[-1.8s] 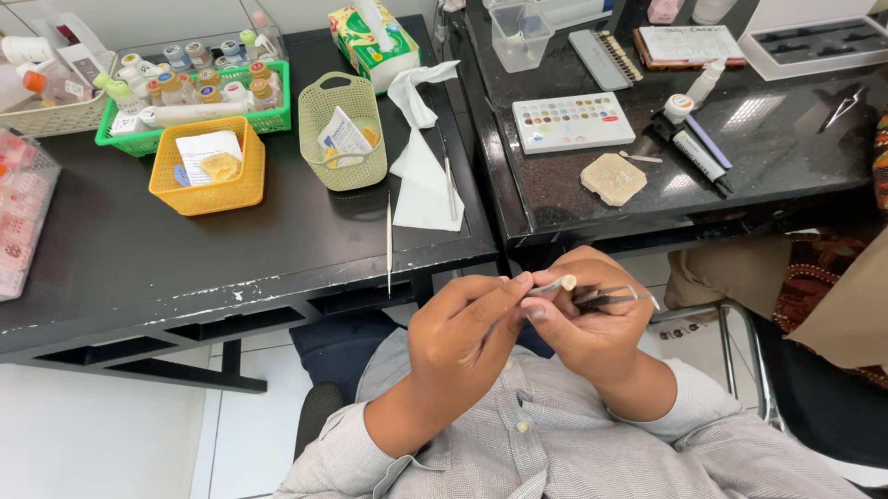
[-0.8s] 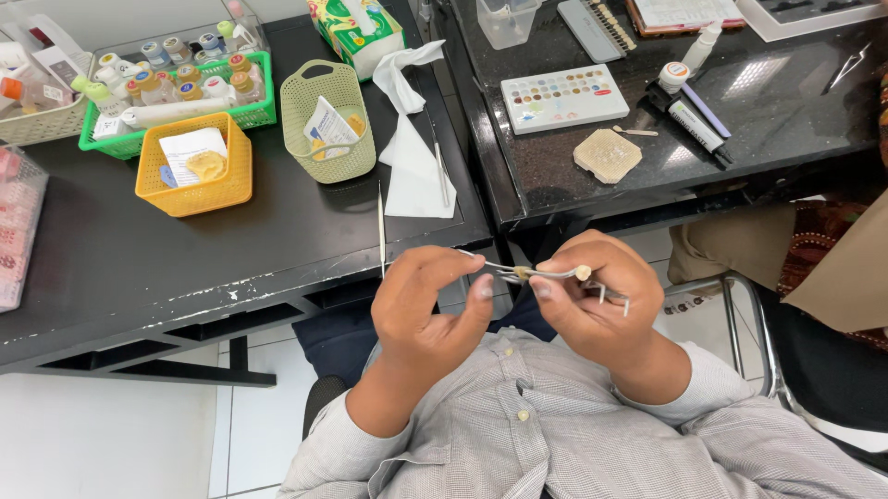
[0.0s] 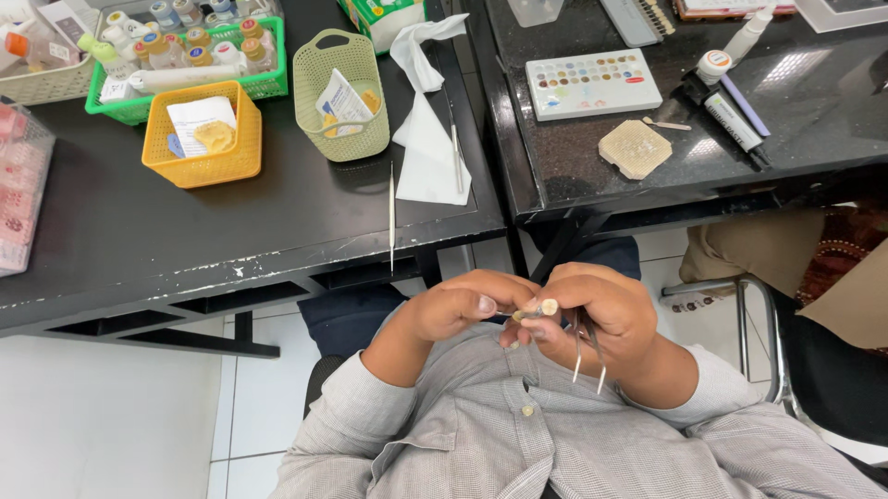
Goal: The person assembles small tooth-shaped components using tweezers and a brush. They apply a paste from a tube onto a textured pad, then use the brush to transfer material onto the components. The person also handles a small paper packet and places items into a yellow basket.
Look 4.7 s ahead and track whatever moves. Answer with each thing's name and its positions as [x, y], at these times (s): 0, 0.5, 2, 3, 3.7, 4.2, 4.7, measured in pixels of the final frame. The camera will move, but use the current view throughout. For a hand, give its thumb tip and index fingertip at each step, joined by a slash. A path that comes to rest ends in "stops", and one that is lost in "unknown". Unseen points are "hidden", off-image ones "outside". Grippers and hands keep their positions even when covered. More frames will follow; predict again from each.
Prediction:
metal locking forceps: [520, 317] [513, 351] [501, 435] [505, 437] stops
small dental crown: [549, 306] [547, 312] [526, 397] [529, 401] [532, 404] stops
metal tweezers: [586, 338] [586, 349] [578, 371] [577, 374] [574, 376] stops
left hand: [490, 304]/[537, 327] [478, 361]/[527, 356] [464, 482]/[516, 456] stops
right hand: [528, 327]/[534, 306] [531, 349]/[533, 323] [575, 383]/[562, 348] [571, 388]/[557, 357] stops

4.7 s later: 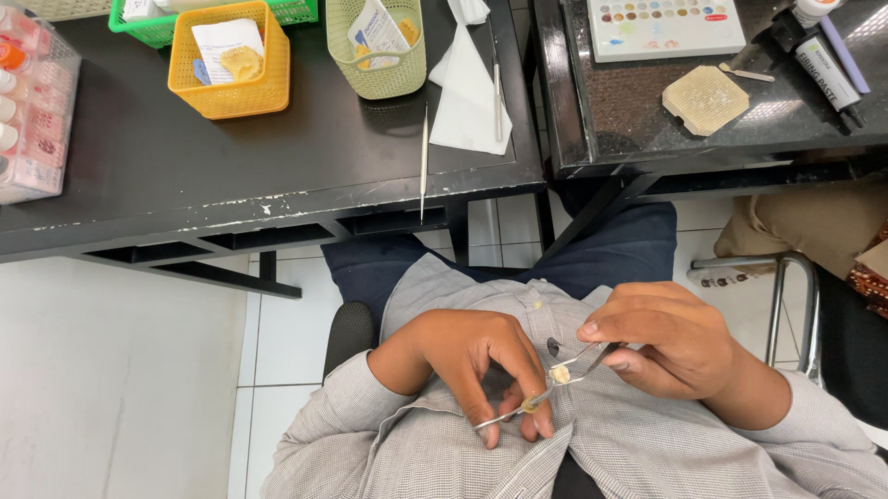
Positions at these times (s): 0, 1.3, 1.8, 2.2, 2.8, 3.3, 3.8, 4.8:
small dental crown: [561, 374] [565, 383] [571, 392] [729, 155] [736, 91] stops
metal tweezers: [608, 351] [603, 359] [605, 365] [754, 184] [782, 133] [774, 132] [771, 132] [817, 122]
left hand: [485, 443]/[539, 426] [490, 447]/[534, 425] [491, 443]/[539, 420] [497, 445]/[545, 420] [506, 443]/[547, 422] stops
right hand: [603, 362]/[596, 331] [608, 366]/[593, 337] [613, 368]/[599, 337] [755, 200]/[752, 187] [776, 139]/[778, 133] [770, 141]/[771, 135] [766, 144]/[769, 136] [807, 136]/[816, 122]

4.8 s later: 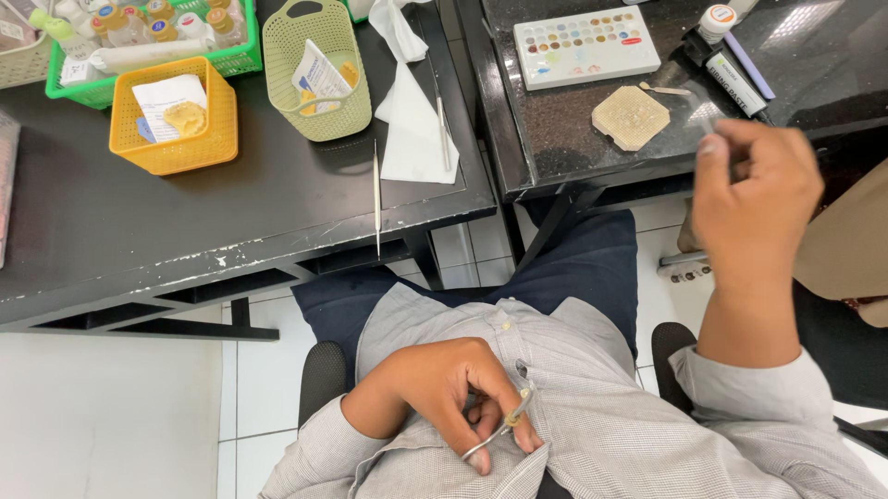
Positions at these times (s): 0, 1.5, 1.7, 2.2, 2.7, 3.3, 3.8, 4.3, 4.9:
metal locking forceps: [511, 421] [463, 229] [470, 237] [475, 243] [468, 218] [551, 211] [438, 152] [424, 169] [424, 166]
metal tweezers: [717, 133] [678, 38] stops
beige honeycomb firing tray: [630, 118] [633, 120] [635, 117] [635, 117] [635, 117] [635, 117] [635, 117] [633, 120] [559, 179]
left hand: [480, 467]/[516, 442] [482, 277]/[473, 247] [486, 283]/[477, 251] [491, 291]/[482, 259] [488, 264]/[464, 248] [539, 266]/[531, 244] [427, 196]/[427, 178] [437, 202]/[425, 180] [519, 270]/[484, 159]
right hand: [714, 144]/[719, 131] [645, 152]/[673, 69] [649, 153]/[706, 57] [638, 156]/[690, 64] [639, 169]/[681, 103] [544, 233]/[546, 236] [587, 213]/[591, 195] [645, 165]/[678, 93] [585, 223]/[587, 145]

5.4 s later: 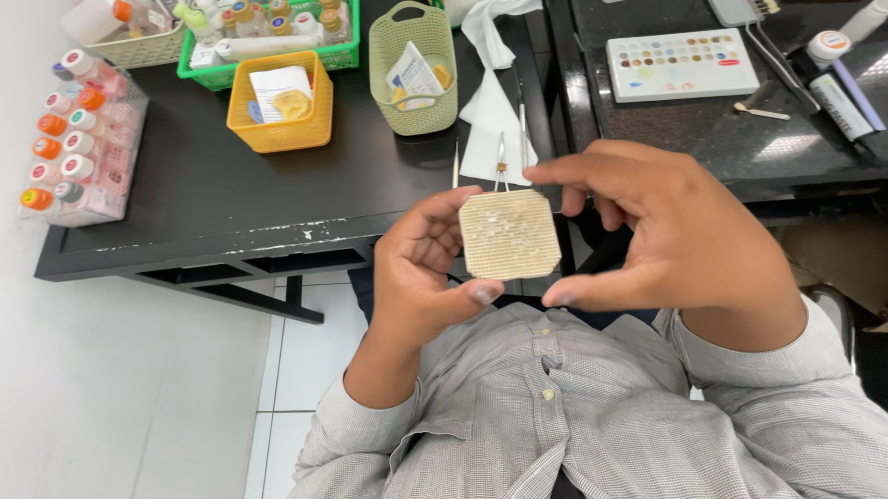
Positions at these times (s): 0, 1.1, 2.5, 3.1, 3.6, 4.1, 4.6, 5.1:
small dental crown: [524, 211] [468, 244] [564, 181] [569, 188] [572, 193] [576, 197] [613, 241] [589, 263]
beige honeycomb firing tray: [509, 234] [448, 272] [574, 197] [578, 197] [581, 204] [585, 211] [624, 261] [585, 299]
thin white-handled brush: [455, 169] [441, 194] outside outside outside outside [863, 216] [781, 381]
left hand: [497, 285]/[474, 193] [437, 333]/[419, 239] [552, 257]/[511, 179] [557, 259]/[516, 185] [558, 267]/[520, 189] [562, 277]/[522, 195] [588, 332]/[554, 226] [567, 372]/[522, 250]
right hand: [560, 276]/[540, 176] [463, 180]/[437, 171] outside outside/[802, 6] outside/[807, 6] outside [821, 226]/[809, 207] [690, 364]/[682, 316]

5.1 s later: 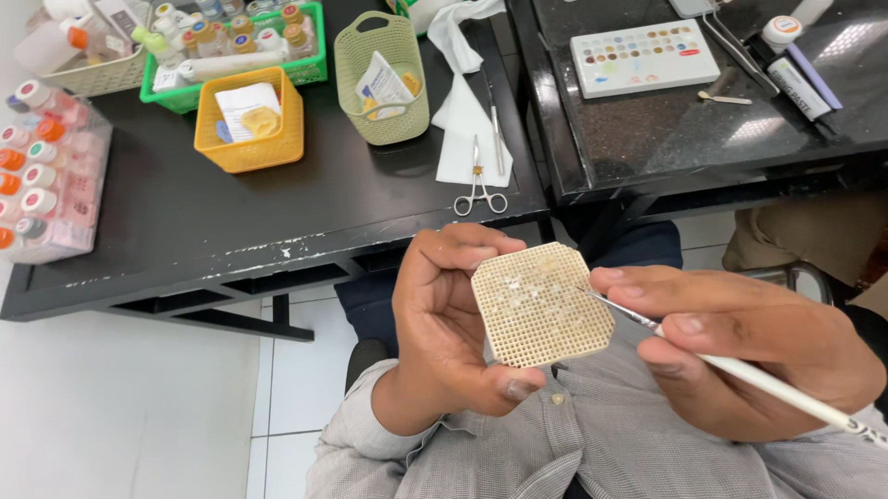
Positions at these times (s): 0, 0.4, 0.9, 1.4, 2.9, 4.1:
small dental crown: [551, 266] [544, 277] [543, 282] [547, 283] [552, 283] [556, 286]
beige honeycomb firing tray: [542, 305] [537, 315] [536, 320] [539, 322] [544, 323] [547, 325]
thin white-handled brush: [742, 370] [725, 390] [713, 415] stops
left hand: [537, 378]/[485, 258] [532, 391]/[478, 271] [532, 395]/[478, 276] [535, 400]/[481, 276] [541, 400]/[484, 277] [542, 401]/[489, 278]
right hand: [660, 358]/[646, 312] [649, 352]/[615, 306] [606, 369]/[618, 326] [602, 361]/[622, 334] [602, 364]/[623, 332] [604, 369]/[618, 334]

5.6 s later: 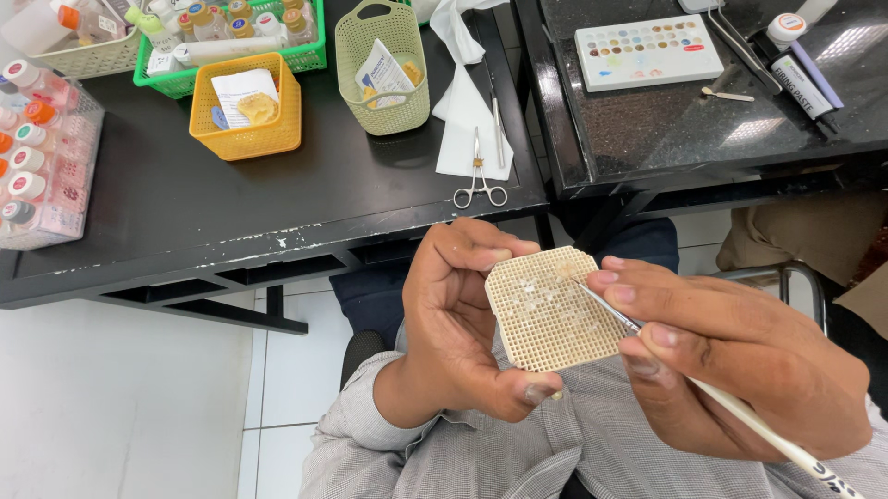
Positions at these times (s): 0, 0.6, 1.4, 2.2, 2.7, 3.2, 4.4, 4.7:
small dental crown: [563, 272] [566, 272] [569, 274] [593, 227] hidden hidden hidden hidden
beige honeycomb firing tray: [555, 309] [556, 309] [558, 311] [592, 258] [631, 152] [651, 119] stops
thin white-handled brush: [724, 399] [721, 402] [728, 403] [854, 271] [826, 254] [835, 246] [715, 229] [631, 270]
left hand: [549, 386]/[496, 264] [547, 385]/[497, 267] [548, 387]/[499, 266] [588, 325]/[532, 230] [633, 199]/[588, 144] [647, 186]/[597, 120] [588, 430]/[645, 289] [572, 428]/[536, 360]
right hand: [614, 353]/[632, 314] [616, 352]/[638, 317] [628, 355]/[648, 320] [789, 263]/[749, 215] [793, 201]/[777, 190] [816, 210]/[775, 204] [682, 152]/[655, 173] [606, 222]/[585, 230]

